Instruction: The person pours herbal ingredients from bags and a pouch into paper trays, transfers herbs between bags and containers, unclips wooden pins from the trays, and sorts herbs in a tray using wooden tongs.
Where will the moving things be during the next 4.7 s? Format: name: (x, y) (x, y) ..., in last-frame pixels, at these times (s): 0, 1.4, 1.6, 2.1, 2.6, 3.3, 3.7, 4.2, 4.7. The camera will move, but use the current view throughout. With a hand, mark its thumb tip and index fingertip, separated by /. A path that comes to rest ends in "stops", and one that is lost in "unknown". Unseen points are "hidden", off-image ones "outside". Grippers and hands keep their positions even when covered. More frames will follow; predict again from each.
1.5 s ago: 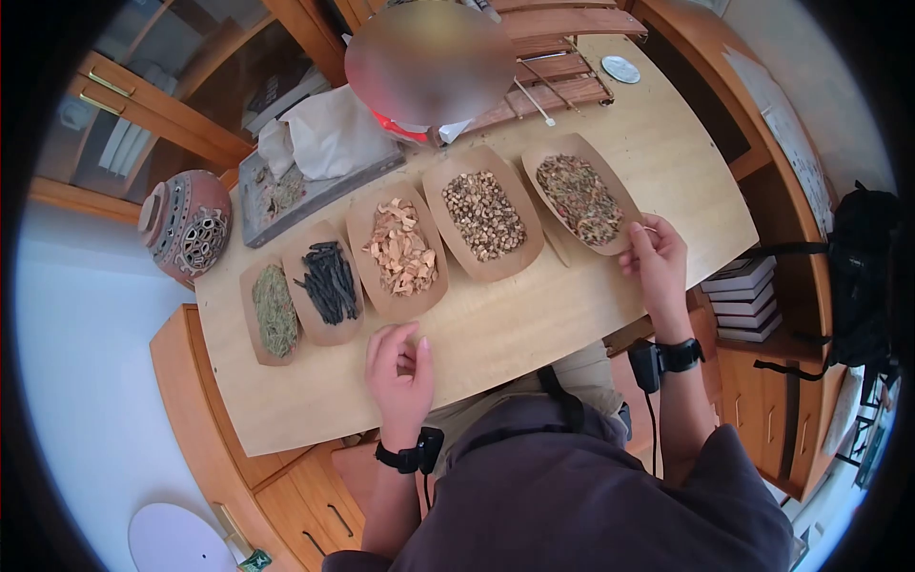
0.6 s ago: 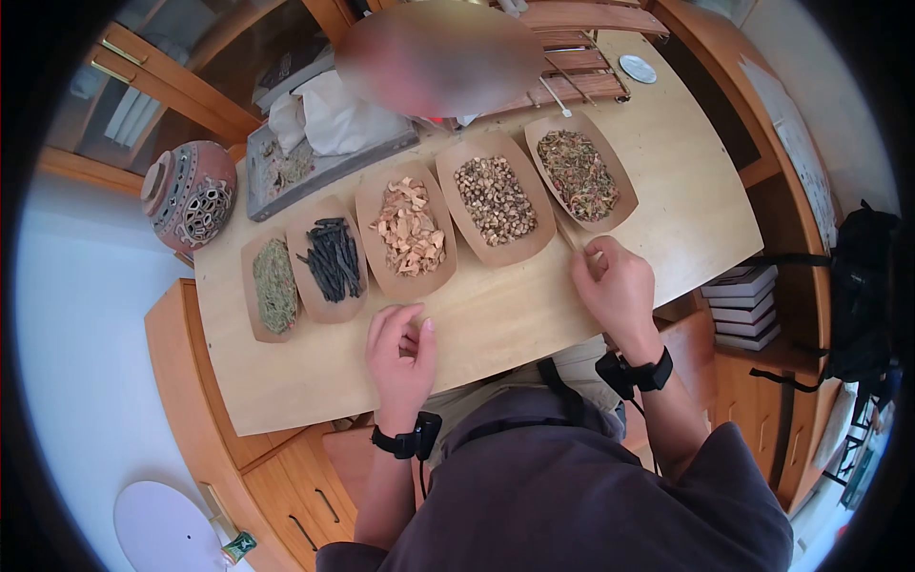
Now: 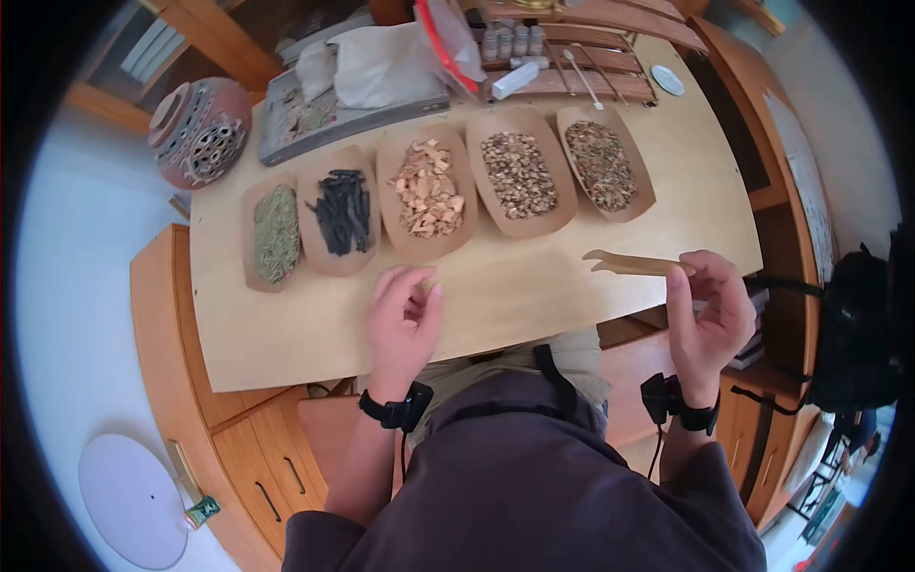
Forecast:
wooden tongs: (639, 265) (588, 215) (588, 218) (588, 225) (586, 227) (584, 231) stops
left hand: (436, 291)/(431, 273) (319, 281)/(312, 259) (321, 285)/(314, 265) (323, 293)/(317, 272) (406, 287)/(423, 254) (442, 295)/(446, 264) (446, 300)/(451, 268) (405, 289)/(400, 256) (336, 291)/(316, 268)
right hand: (668, 266)/(683, 258) (589, 225)/(577, 198) (590, 226)/(578, 201) (591, 230)/(578, 207) (589, 234)/(578, 209) (563, 245)/(576, 211) stops

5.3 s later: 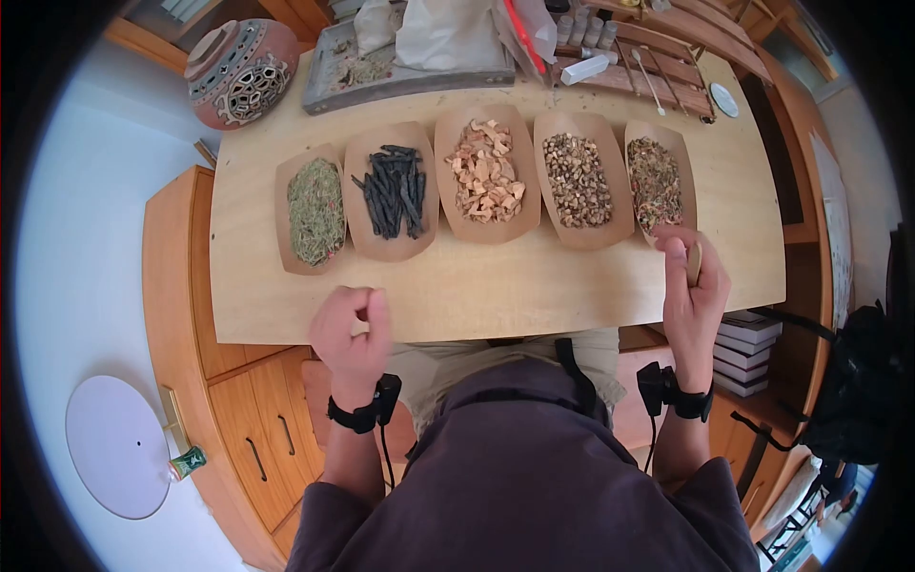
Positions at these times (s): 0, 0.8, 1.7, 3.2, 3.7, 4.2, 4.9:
wooden tongs: (693, 262) (565, 283) (552, 238) (541, 160) (517, 186) (528, 145) (517, 155)
left hand: (378, 289)/(371, 293) (484, 305)/(482, 261) (486, 315)/(472, 314) (481, 303)/(471, 309) stops
right hand: (666, 244)/(665, 236) (578, 273)/(566, 266) (583, 270)/(589, 250) (568, 184)/(565, 165) (550, 198)/(544, 177) (552, 167)/(550, 153) (551, 168)/(550, 160)

